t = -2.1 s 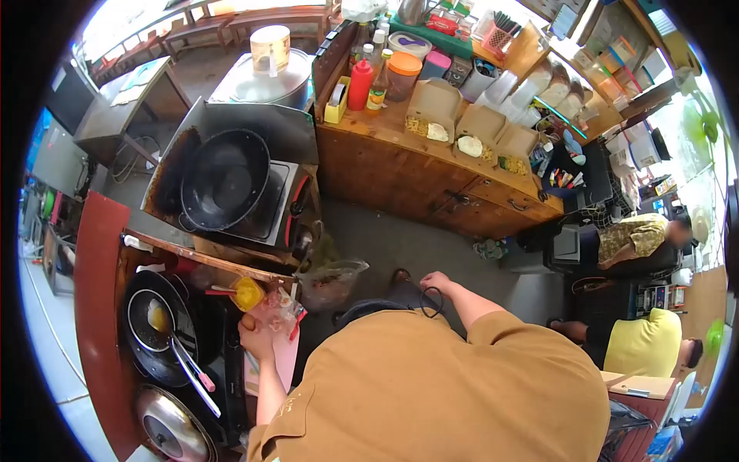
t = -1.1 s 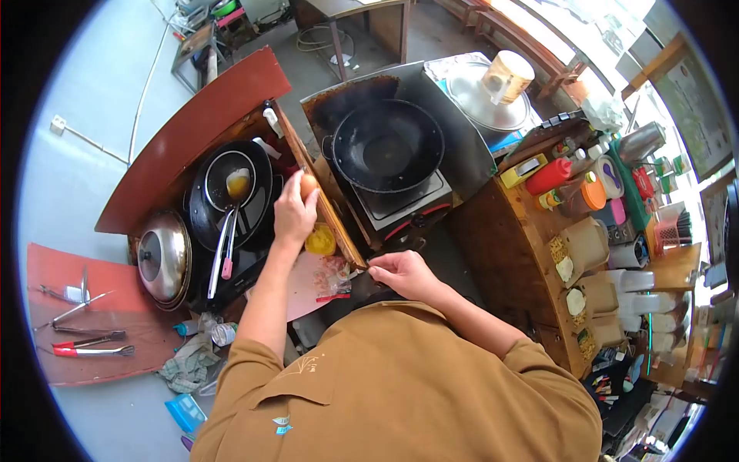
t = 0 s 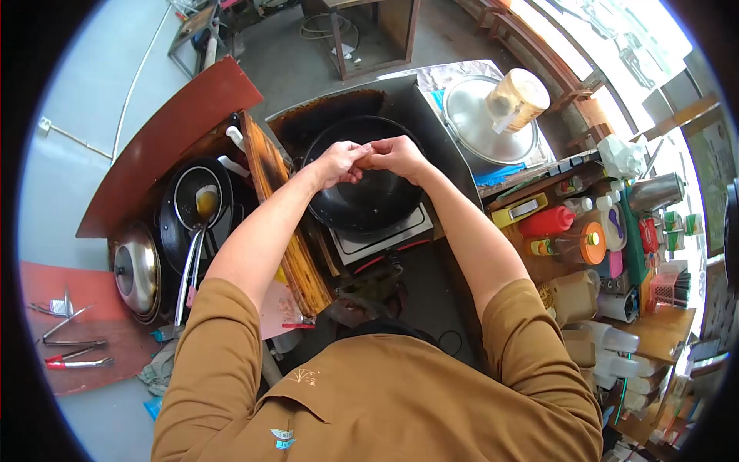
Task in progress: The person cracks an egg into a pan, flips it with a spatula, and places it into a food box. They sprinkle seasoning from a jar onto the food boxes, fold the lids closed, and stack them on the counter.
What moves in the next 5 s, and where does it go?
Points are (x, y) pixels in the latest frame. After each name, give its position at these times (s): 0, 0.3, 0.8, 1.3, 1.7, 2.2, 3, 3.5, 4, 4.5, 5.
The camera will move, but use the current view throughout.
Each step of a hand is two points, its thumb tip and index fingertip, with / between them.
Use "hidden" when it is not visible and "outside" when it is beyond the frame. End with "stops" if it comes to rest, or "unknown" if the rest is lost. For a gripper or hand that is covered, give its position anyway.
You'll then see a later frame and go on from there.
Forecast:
brown egg (shell): (358, 169) (367, 161) (364, 162) (364, 165) (363, 166) (363, 164) (364, 153) (357, 133) (354, 138) (350, 134) (357, 186)
left hand: (371, 150)/(373, 157) (368, 161)/(372, 159) (368, 159)/(367, 160) (370, 163)/(368, 161) (369, 162)/(368, 161) (367, 160)/(367, 159) (359, 159)/(368, 147) (348, 142)/(357, 118) (347, 146)/(353, 120) (344, 141)/(349, 118) (352, 175)/(352, 159)
right hand: (371, 158)/(363, 151) (365, 161)/(369, 159) (365, 162)/(373, 164) (364, 168)/(374, 167) (363, 169)/(374, 166) (365, 166)/(372, 163) (370, 154)/(372, 151) (366, 131)/(362, 120) (366, 136)/(357, 117) (364, 133)/(353, 114) (364, 179)/(369, 165)

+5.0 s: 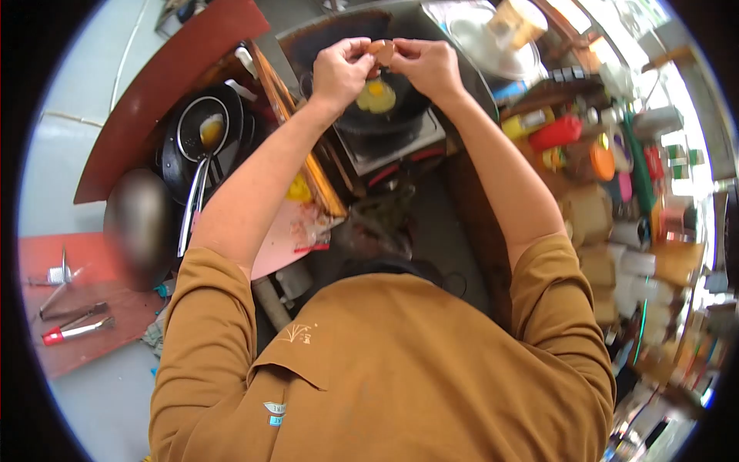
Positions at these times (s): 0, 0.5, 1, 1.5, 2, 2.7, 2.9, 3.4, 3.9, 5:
brown egg (shell): (382, 52) (395, 254) (371, 235) (329, 283) hidden hidden hidden hidden hidden hidden
metal spatula: (203, 179) (203, 179) (203, 179) (203, 179) (197, 184) (173, 194) (189, 188) (179, 182) (180, 191) (308, 72)
left hand: (374, 54)/(373, 44) (386, 245)/(389, 238) (365, 235)/(362, 224) (254, 267)/(251, 257) (195, 219)/(195, 218) (165, 215)/(170, 215) (182, 206)/(188, 209) (195, 209)/(192, 213) (177, 241)/(169, 232) (271, 81)/(272, 81)
right hand: (387, 52)/(389, 46) (397, 246)/(395, 241) (366, 232)/(368, 232) (433, 292)/(435, 295) (442, 349)/(444, 346) (450, 362)/(447, 365) (461, 356)/(459, 355) (468, 361)/(466, 361) (477, 356)/(475, 357) (408, 351)/(407, 348)

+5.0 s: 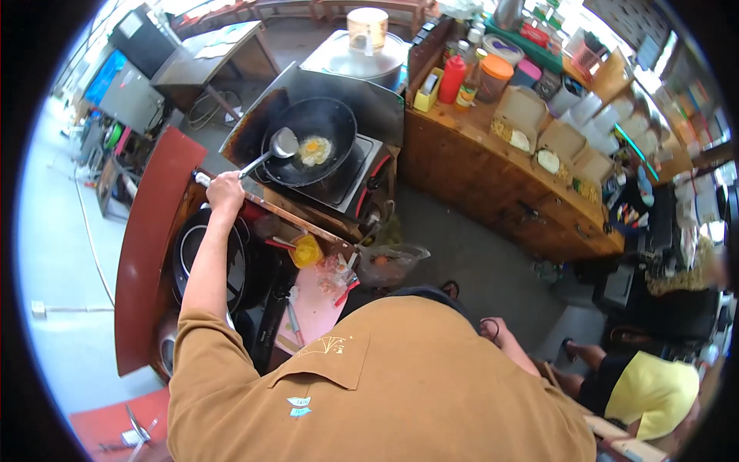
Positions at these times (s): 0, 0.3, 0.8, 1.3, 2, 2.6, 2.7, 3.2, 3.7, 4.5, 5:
metal spatula: (257, 162) (254, 160) (256, 151) (249, 155) (259, 145) (256, 149) (262, 150) (260, 153) (267, 154) (305, 168) (327, 140)
left hand: (237, 179)/(238, 179) (236, 175)/(234, 174) (237, 165)/(237, 160) (227, 167)/(228, 166) (232, 161)/(238, 156) (229, 163)/(235, 159) (230, 164)/(236, 159) (232, 163)/(237, 161) (247, 168)/(247, 163) (296, 158)/(289, 164) (325, 126)/(325, 127)
right hand: (481, 322)/(479, 321) (482, 313)/(481, 315) (476, 316)/(475, 317) (473, 315)/(472, 315) (475, 321)/(473, 320) (473, 325)/(471, 321) (473, 324)/(470, 320) (478, 324)/(474, 317) (493, 279)/(491, 283) (430, 213)/(427, 214) (483, 228)/(480, 229)

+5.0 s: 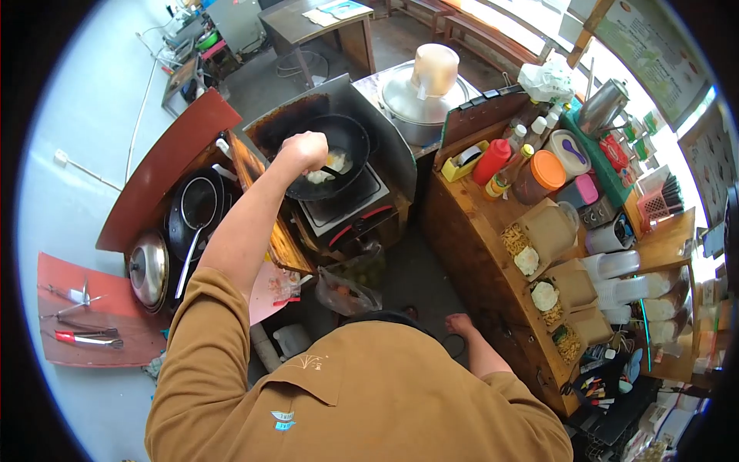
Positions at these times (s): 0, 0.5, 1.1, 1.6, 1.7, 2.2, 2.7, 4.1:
metal spatula: (326, 169) (298, 153) (269, 146) (267, 145) (265, 148) (255, 152) (254, 158) (281, 144)
left hand: (306, 164)/(309, 164) (271, 145)/(263, 145) (245, 157)/(247, 153) (244, 153)/(250, 149) (241, 154)/(247, 150) (235, 158)/(240, 152) (232, 161)/(236, 156) (251, 148)/(255, 141)
right hand: (446, 319)/(444, 318) (451, 325)/(447, 324) (421, 352)/(421, 353) (393, 367)/(391, 366) (390, 371)/(388, 370) (390, 369)/(388, 367) (390, 374)/(388, 369) (366, 276)/(367, 273)

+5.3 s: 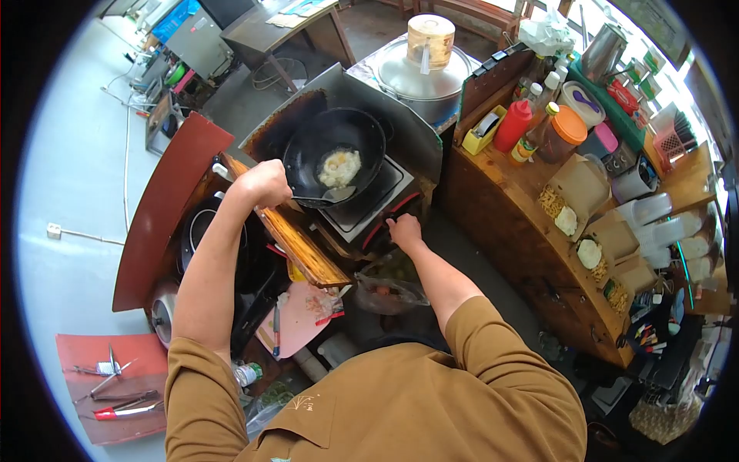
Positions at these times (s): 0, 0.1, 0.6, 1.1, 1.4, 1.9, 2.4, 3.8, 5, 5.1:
metal spatula: (309, 199) (322, 193) (336, 183) (298, 177) (269, 182) (284, 171) (292, 151) (281, 200) (280, 184) (271, 177)
left hand: (274, 199)/(269, 197) (286, 201)/(282, 203) (319, 190)/(318, 189) (265, 180)/(262, 179) (240, 183)/(238, 179) (256, 182)/(257, 176) (260, 158)/(263, 153) (255, 195)/(249, 185) (251, 182)/(252, 175) (246, 177)/(246, 173)
right hand: (388, 220)/(398, 227) (388, 219)/(398, 226) (465, 286)/(472, 294) (511, 334)/(516, 337) (511, 343)/(509, 351) (469, 362)/(466, 369) (448, 383)/(446, 387) (498, 357)/(497, 361) stops

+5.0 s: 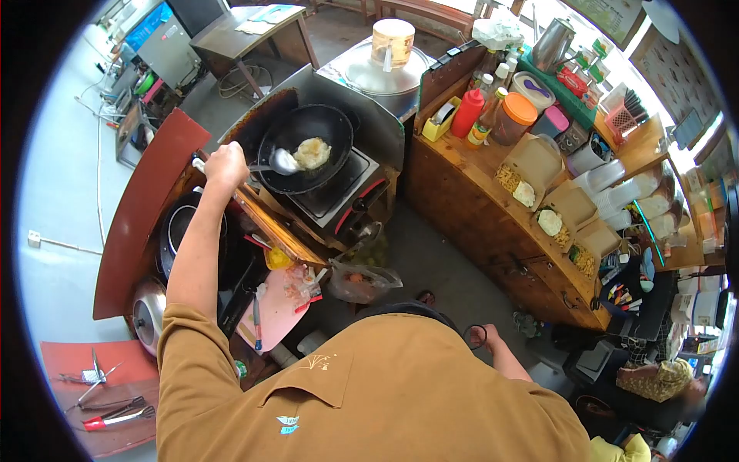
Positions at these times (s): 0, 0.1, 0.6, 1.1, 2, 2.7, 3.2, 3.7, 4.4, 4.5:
fried egg: (312, 152) (312, 152) (312, 152) (316, 153) (300, 141) (317, 137) stops
metal spatula: (262, 167) (254, 161) (259, 176) (304, 180) (293, 170) (304, 169) (312, 172) (317, 173) (312, 173) (309, 173)
left hand: (237, 166)/(236, 160) (232, 161)/(232, 158) (234, 168)/(233, 159) (292, 187)/(287, 182) (288, 187)/(288, 191) (296, 188)/(294, 192) (309, 194)/(306, 195) (315, 194)/(312, 199) (307, 194)/(305, 198) (305, 193)/(303, 198)
right hand: (472, 326)/(471, 332) (470, 328)/(469, 334) (470, 329)/(469, 333) (487, 315)/(486, 319) (491, 325)/(492, 325) (476, 326)/(476, 326) (481, 318)/(478, 320) (496, 315)/(496, 315) (478, 326)/(475, 327) (473, 330)/(470, 332)

